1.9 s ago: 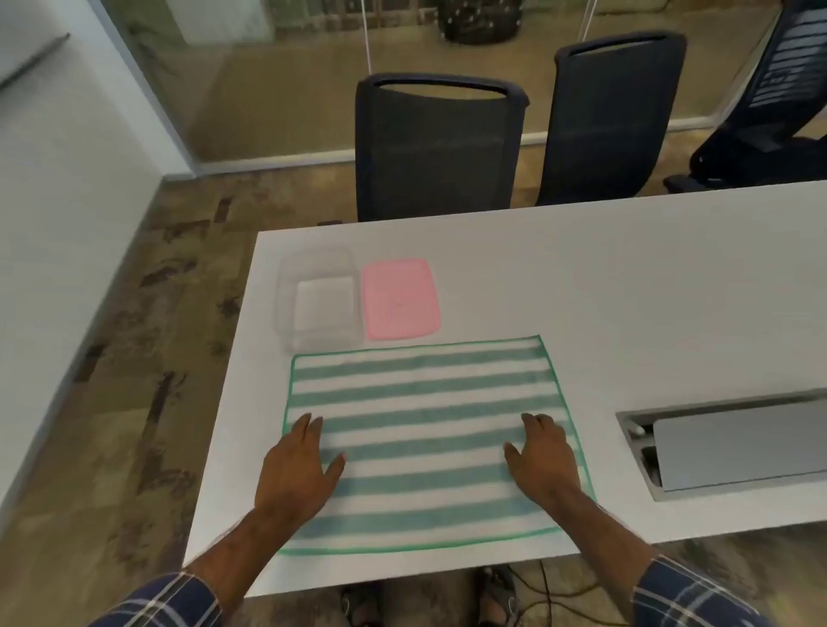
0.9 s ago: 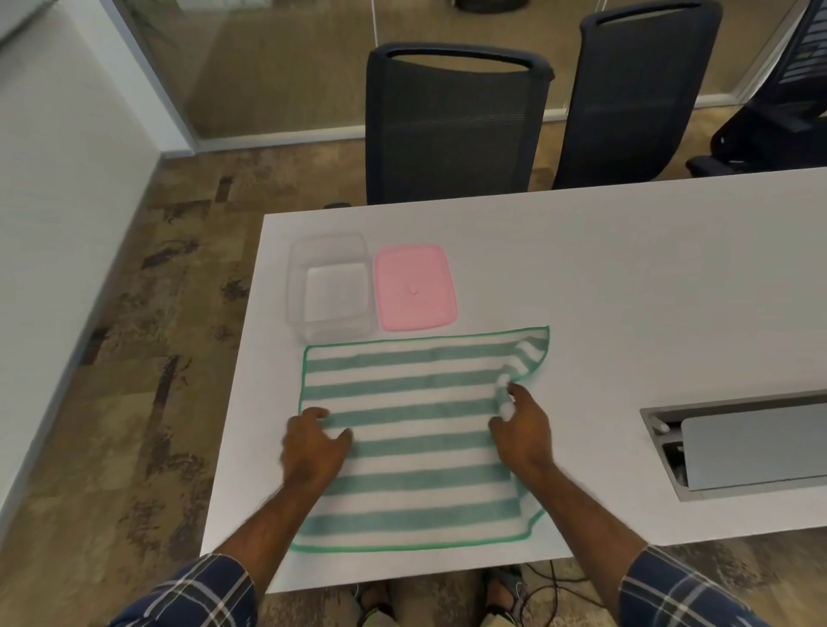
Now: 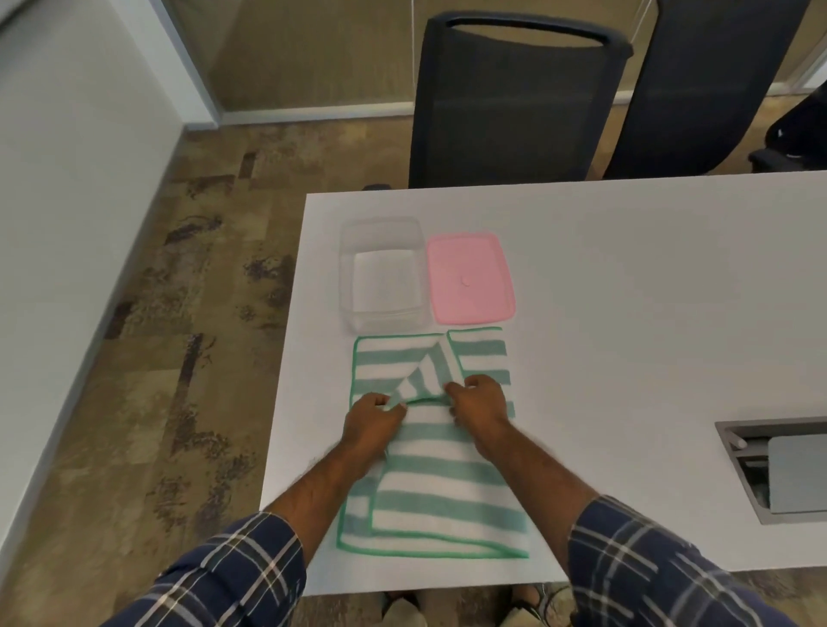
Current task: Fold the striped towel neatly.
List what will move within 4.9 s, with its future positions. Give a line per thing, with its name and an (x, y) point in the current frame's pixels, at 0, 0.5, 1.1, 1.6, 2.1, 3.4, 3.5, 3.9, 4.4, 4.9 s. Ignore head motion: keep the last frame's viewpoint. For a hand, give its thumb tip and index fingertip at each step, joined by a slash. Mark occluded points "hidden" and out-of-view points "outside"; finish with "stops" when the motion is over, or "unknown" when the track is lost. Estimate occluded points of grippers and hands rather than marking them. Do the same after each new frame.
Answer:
green and white striped towel: (432, 442) (426, 447) (410, 448) (419, 442) (417, 445) (418, 394) (419, 390) (417, 382) (428, 430) (434, 422)
left hand: (406, 407)/(396, 409) (402, 482)/(391, 488) (364, 514)/(360, 502) (351, 509)/(339, 523) (368, 543)/(368, 520) (350, 363)/(351, 347) (357, 349)/(346, 339) (355, 356)/(335, 340) (365, 432)/(345, 417) (417, 410)/(394, 391)
right hand: (442, 381)/(452, 386) (434, 327)/(438, 311) (365, 347)/(361, 333) (464, 384)/(459, 377) (500, 489)/(496, 473) (495, 373)/(486, 359) (489, 360)/(480, 349) (473, 332)/(492, 333) (470, 392)/(478, 373) (479, 424)/(505, 431)

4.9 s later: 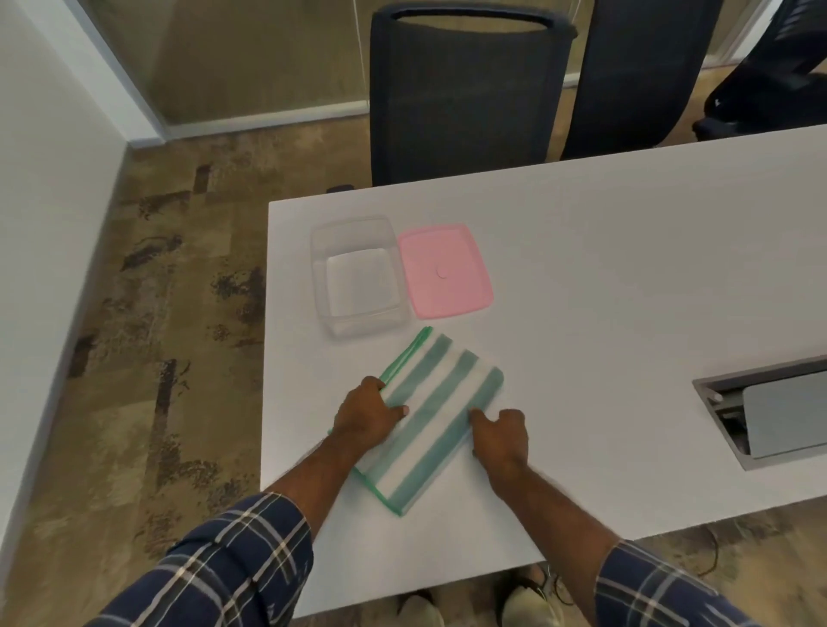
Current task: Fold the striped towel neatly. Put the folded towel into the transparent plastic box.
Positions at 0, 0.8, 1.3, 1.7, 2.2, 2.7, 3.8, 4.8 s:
green and white striped towel: (426, 416) (406, 386) (359, 265) (358, 266) (366, 270) (353, 244) (361, 268) (355, 238)
left hand: (408, 407)/(383, 391) (398, 374)/(396, 349) (332, 255)/(332, 242) (337, 276)/(328, 243) (344, 271)/(345, 269) (334, 265)/(326, 243) (377, 290)/(355, 277) (396, 259)/(388, 252)
right hand: (471, 412)/(497, 416) (434, 371)/(435, 346) (382, 242)/(384, 223) (378, 252)/(375, 237) (385, 250)/(377, 225) (382, 232)/(375, 208) (364, 280)/(376, 264) (457, 232)/(460, 227)

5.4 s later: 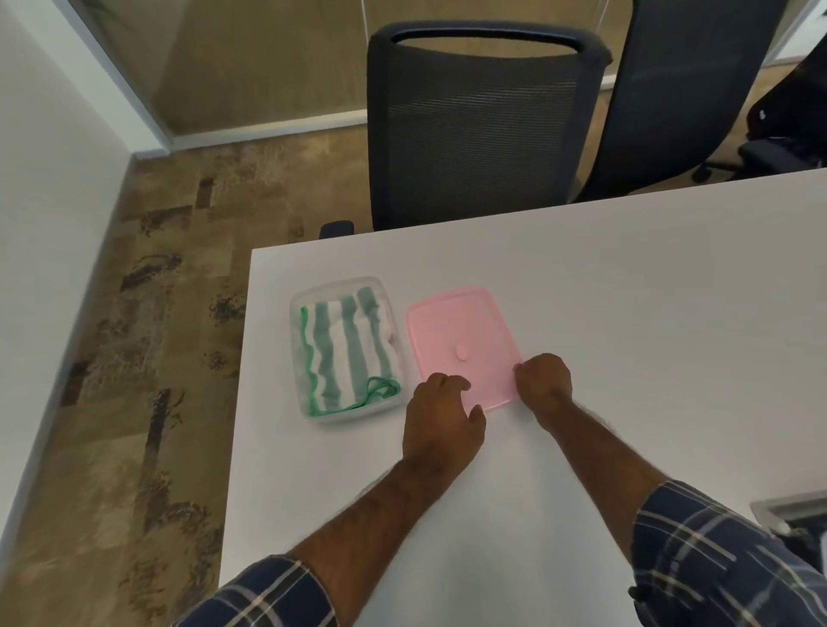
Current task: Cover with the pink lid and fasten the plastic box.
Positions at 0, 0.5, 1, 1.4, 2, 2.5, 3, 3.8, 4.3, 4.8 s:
pink plastic lid: (463, 348) (495, 324) (395, 321) (346, 339) (346, 346) (347, 348) (348, 348) stops
left hand: (479, 405)/(468, 384) (489, 293)/(477, 308) (349, 302)/(350, 293) (313, 329)/(306, 327) (307, 334)/(298, 331) (297, 332)/(294, 349) (296, 331)/(301, 359) (306, 350)/(310, 376) (292, 281)/(306, 304) (298, 284)/(308, 304)
right hand: (522, 366)/(525, 372) (508, 357)/(505, 353) (420, 314)/(457, 287) (351, 345)/(394, 305) (377, 335)/(389, 324) (390, 325)/(394, 332) (391, 325)/(395, 329) (395, 348)/(410, 372) (380, 266)/(382, 289) (382, 268)/(383, 284)

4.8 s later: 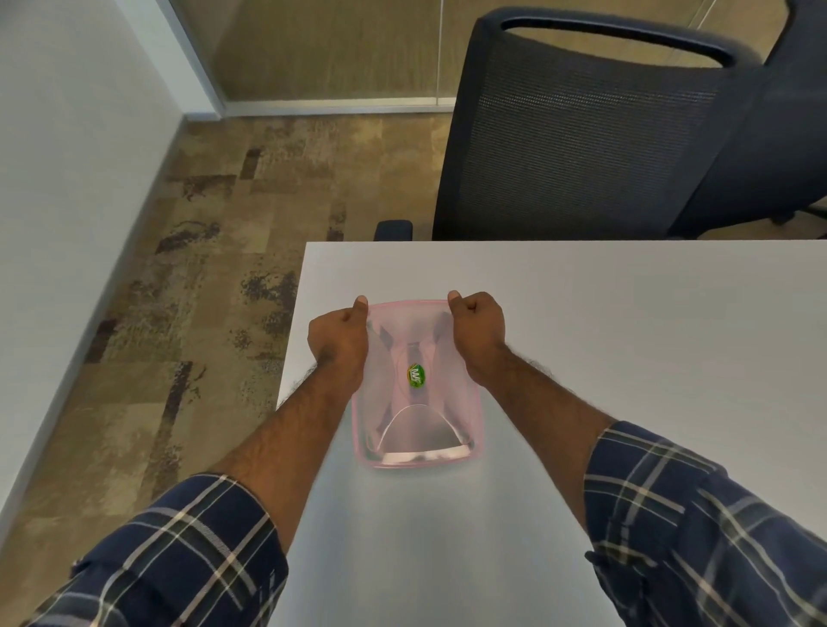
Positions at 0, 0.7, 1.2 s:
left hand: (359, 295)/(368, 320) (358, 369)/(349, 392) (360, 376)/(348, 396)
right hand: (456, 290)/(456, 308) (470, 362)/(478, 393) (477, 369)/(480, 394)

